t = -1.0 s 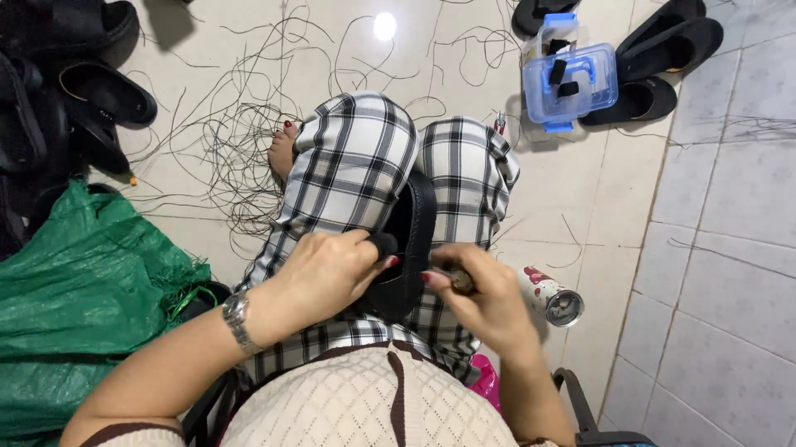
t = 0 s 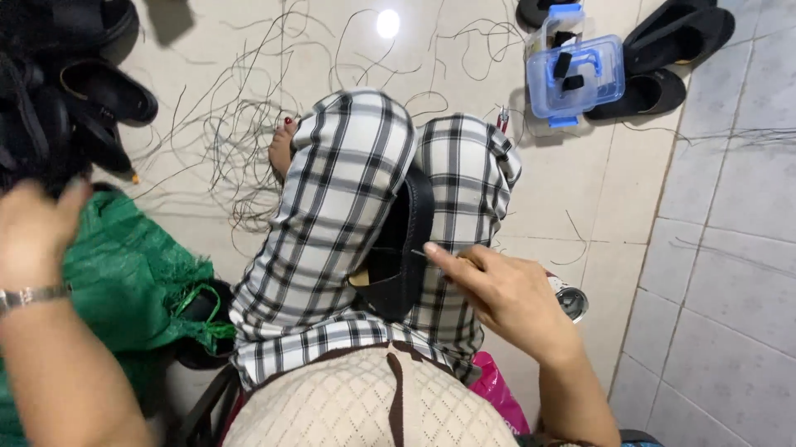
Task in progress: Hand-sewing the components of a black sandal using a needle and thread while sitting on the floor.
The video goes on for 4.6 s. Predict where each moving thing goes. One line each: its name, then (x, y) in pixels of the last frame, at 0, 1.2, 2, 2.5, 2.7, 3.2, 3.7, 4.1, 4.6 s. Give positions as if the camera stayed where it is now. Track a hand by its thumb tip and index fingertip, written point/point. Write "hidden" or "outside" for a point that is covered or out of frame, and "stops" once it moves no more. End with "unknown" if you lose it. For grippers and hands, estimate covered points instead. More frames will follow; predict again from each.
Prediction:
wooden-handled sewing awl: (463, 263) (476, 276) (440, 258) (438, 255) (438, 255) (448, 266) (457, 276) (467, 283) hidden
black sewing thread: (379, 250) (386, 252) (395, 245) (397, 248) (389, 273) (391, 272) (412, 282) (397, 259) (372, 242)
left hand: (82, 188)/(42, 211) (102, 243)/(76, 251) (380, 259)/(371, 263) (376, 261)/(364, 261) (377, 265)/(370, 264) (379, 284)/(386, 273) (389, 263)/(391, 236) (384, 274)/(377, 269) (125, 170)/(104, 149)
right hand: (458, 276)/(429, 243) (613, 331)/(575, 338) (444, 270)/(443, 245) (444, 265)/(435, 241) (442, 264)/(431, 243) (472, 293)/(439, 266) (428, 288)/(430, 289) (450, 290)/(434, 279) unknown

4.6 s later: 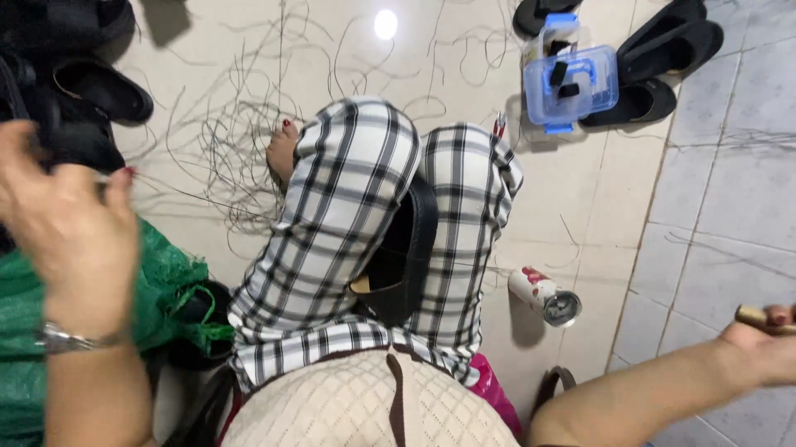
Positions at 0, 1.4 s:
left hand: (130, 181)/(110, 160) (385, 254)/(370, 266)

